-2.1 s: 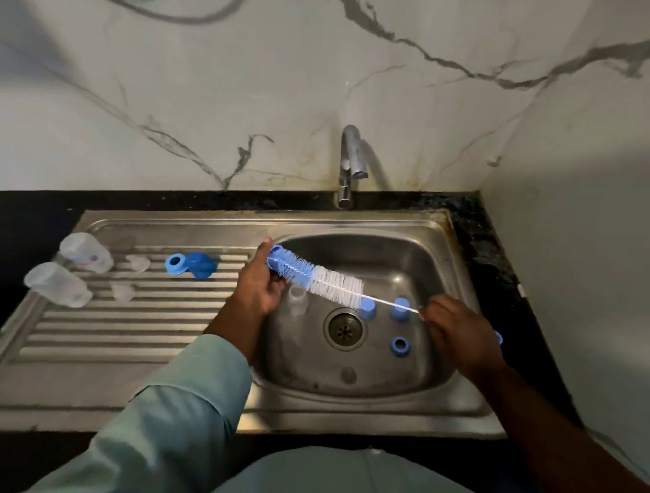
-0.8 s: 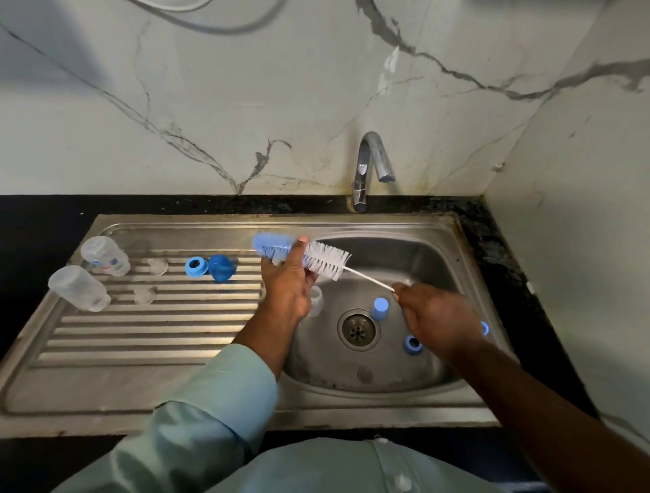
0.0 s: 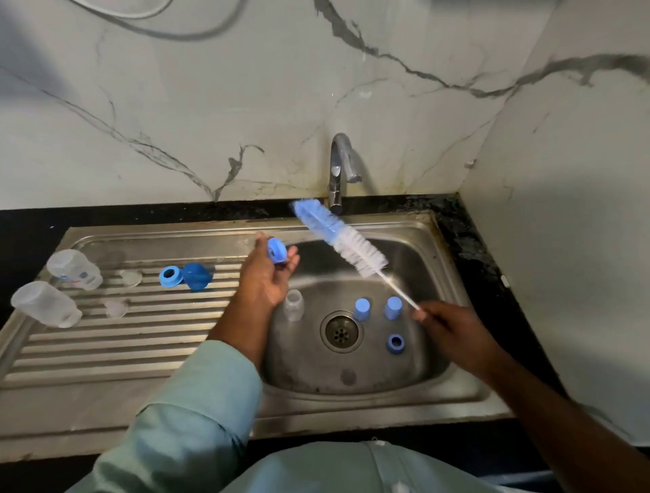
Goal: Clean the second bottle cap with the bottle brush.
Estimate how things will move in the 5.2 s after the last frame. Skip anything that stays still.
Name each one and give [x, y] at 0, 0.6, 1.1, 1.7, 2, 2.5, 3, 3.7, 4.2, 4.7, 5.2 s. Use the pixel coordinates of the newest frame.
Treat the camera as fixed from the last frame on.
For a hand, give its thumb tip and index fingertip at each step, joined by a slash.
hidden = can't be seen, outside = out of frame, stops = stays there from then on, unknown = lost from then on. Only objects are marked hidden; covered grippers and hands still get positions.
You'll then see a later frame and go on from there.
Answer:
blue and white bottle brush: [370, 262] [296, 263] [294, 252] [319, 259] [310, 267] [317, 274] [316, 258] [306, 281] [311, 257] [316, 266] [309, 269]
periwinkle blue bottle ring cap: [277, 250] [285, 262] [290, 261] [309, 272] [305, 278] [282, 260] [300, 267] [279, 260] [294, 264] [301, 265] [285, 266]
left hand: [262, 232]/[279, 239] [275, 239]/[290, 243] [290, 253]/[296, 253] [295, 264]/[306, 264] [300, 262]/[310, 263] [294, 246]/[294, 246] [301, 253]/[311, 252] [270, 254]/[309, 247] [296, 254]/[302, 251] [299, 253]/[299, 258] [278, 252]/[292, 248]
right hand: [418, 312]/[414, 317] [342, 317]/[341, 331] [335, 297]/[344, 323] [346, 300]/[364, 329] [343, 305]/[358, 332] [348, 314]/[366, 343] [340, 300]/[352, 330] [333, 319]/[347, 348] [336, 296]/[342, 322] [340, 311]/[343, 337] [353, 313]/[347, 331]

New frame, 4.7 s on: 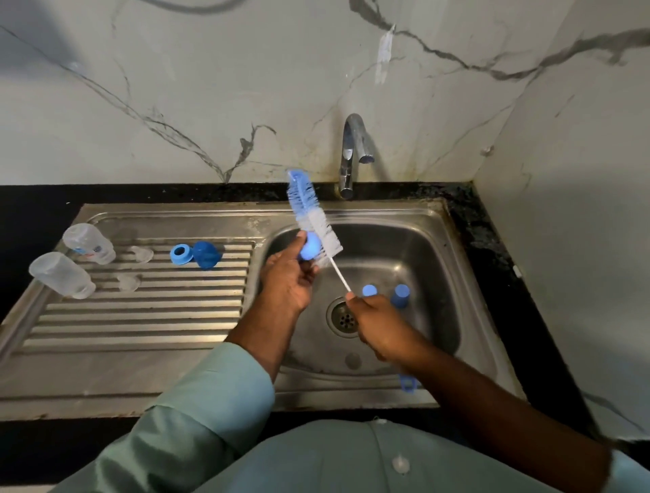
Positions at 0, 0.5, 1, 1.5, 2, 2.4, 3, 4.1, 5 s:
blue and white bottle brush: [325, 245] [318, 249] [315, 248] [323, 255] [327, 255] [316, 269] [334, 256] [359, 245] [482, 251]
periwinkle blue bottle ring cap: [310, 245] [294, 245] [306, 249] [301, 255] [303, 257] [304, 257] [306, 258] [331, 245] [474, 275]
left hand: [309, 233]/[308, 238] [288, 231]/[302, 227] [290, 238]/[318, 237] [301, 244]/[320, 242] [298, 248]/[318, 245] [298, 249]/[311, 245] [297, 250]/[317, 245] [330, 235]/[328, 226] [479, 271]/[481, 264]
right hand: [348, 291]/[350, 316] [360, 294]/[354, 312] [348, 294]/[347, 316] [358, 291]/[367, 321] [364, 289]/[369, 315] [360, 296]/[372, 324] [368, 290]/[376, 319] [387, 289]/[394, 315] [503, 296]/[499, 316]

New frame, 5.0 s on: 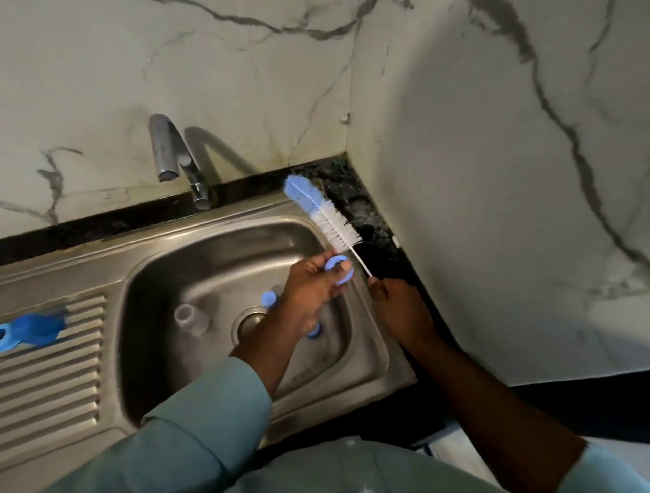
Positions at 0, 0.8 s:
blue and white bottle brush: [345, 239] [366, 228]
periwinkle blue bottle ring cap: [339, 269] [266, 262]
left hand: [343, 263]/[343, 255] [260, 255]/[266, 257]
right hand: [374, 280]/[379, 299] [312, 260]/[309, 262]

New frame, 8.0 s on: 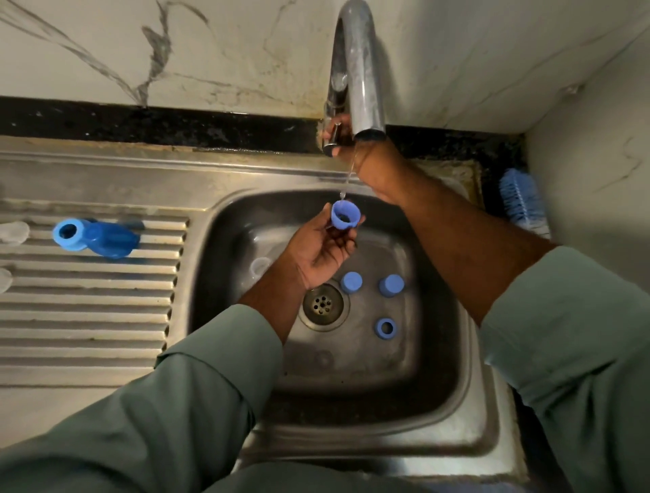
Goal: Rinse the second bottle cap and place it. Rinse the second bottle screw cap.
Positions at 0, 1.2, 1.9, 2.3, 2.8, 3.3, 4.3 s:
periwinkle blue bottle ring cap: [345, 215] [66, 279] [63, 274] stops
blue cylindrical bottle cap: [351, 282] [351, 282] [351, 282] [351, 282] [356, 283] [328, 239] [337, 206]
left hand: [332, 207]/[353, 214] [50, 286]/[65, 268] [163, 335]/[165, 330] [344, 334]/[345, 324] [361, 293]/[357, 268] [330, 236]/[322, 227] [332, 187]/[339, 201]
right hand: [326, 151]/[319, 131] [94, 304]/[89, 292] [244, 311]/[239, 305] [372, 320]/[363, 310] [393, 294]/[389, 279] [337, 154]/[331, 124] [329, 153]/[309, 152]

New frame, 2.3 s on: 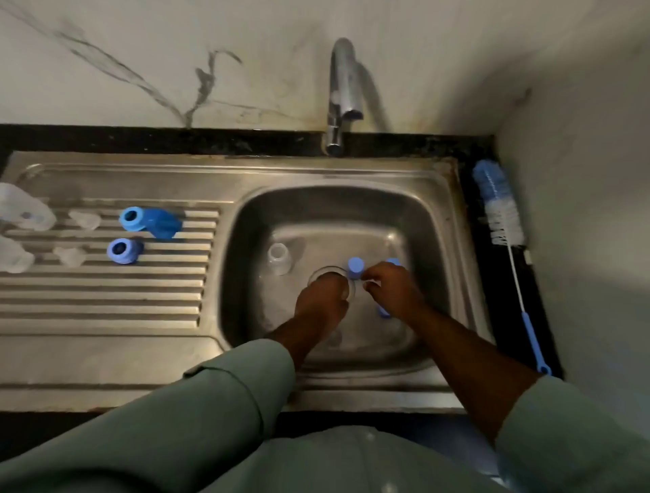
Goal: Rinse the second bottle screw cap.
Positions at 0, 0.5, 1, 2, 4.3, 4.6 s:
blue cylindrical bottle cap: [355, 267] [359, 268] [331, 221] [338, 194] [340, 208] [341, 196]
left hand: [347, 299]/[348, 293] [363, 274]/[359, 255] [332, 216]/[326, 211] [332, 176]/[339, 190] [337, 215]/[342, 194] [333, 217]/[349, 214]
right hand: [370, 285]/[363, 279] [389, 269]/[386, 258] [335, 149]/[330, 129] [330, 154]/[314, 155] [337, 142]/[328, 125] [335, 150]/[324, 135]

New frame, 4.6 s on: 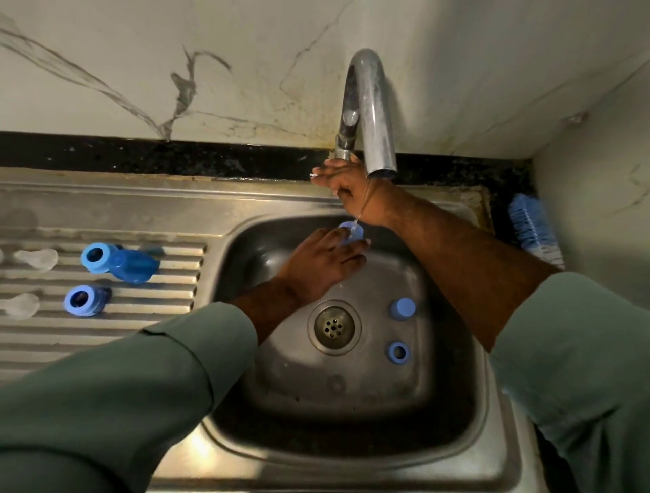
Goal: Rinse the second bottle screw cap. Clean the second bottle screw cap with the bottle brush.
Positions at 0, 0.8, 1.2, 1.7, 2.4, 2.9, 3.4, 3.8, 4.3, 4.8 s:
blue and white bottle brush: [546, 254] [546, 254] [546, 254] [546, 254] [546, 254] [516, 264] [359, 284] [324, 294] [307, 260] [291, 259]
blue cylindrical bottle cap: [351, 233] [346, 245] [340, 241] [347, 247] [401, 318] [402, 309] [246, 257] [208, 270] [159, 272] [140, 259]
left hand: [342, 261]/[361, 256] [341, 238]/[336, 224] [330, 235]/[340, 240] [343, 238]/[349, 246] [396, 323]/[419, 294] [406, 292]/[399, 288] [250, 242]/[249, 241] [214, 285]/[231, 239] [180, 259]/[180, 254] [156, 246]/[178, 244]
right hand: [347, 180]/[334, 160] [341, 192]/[318, 180] [342, 190]/[318, 177] [331, 179]/[315, 156] [499, 340]/[495, 328] [557, 386]/[554, 371] [468, 418]/[451, 388] [423, 432]/[395, 432] [451, 397]/[445, 342] [449, 384]/[454, 400]

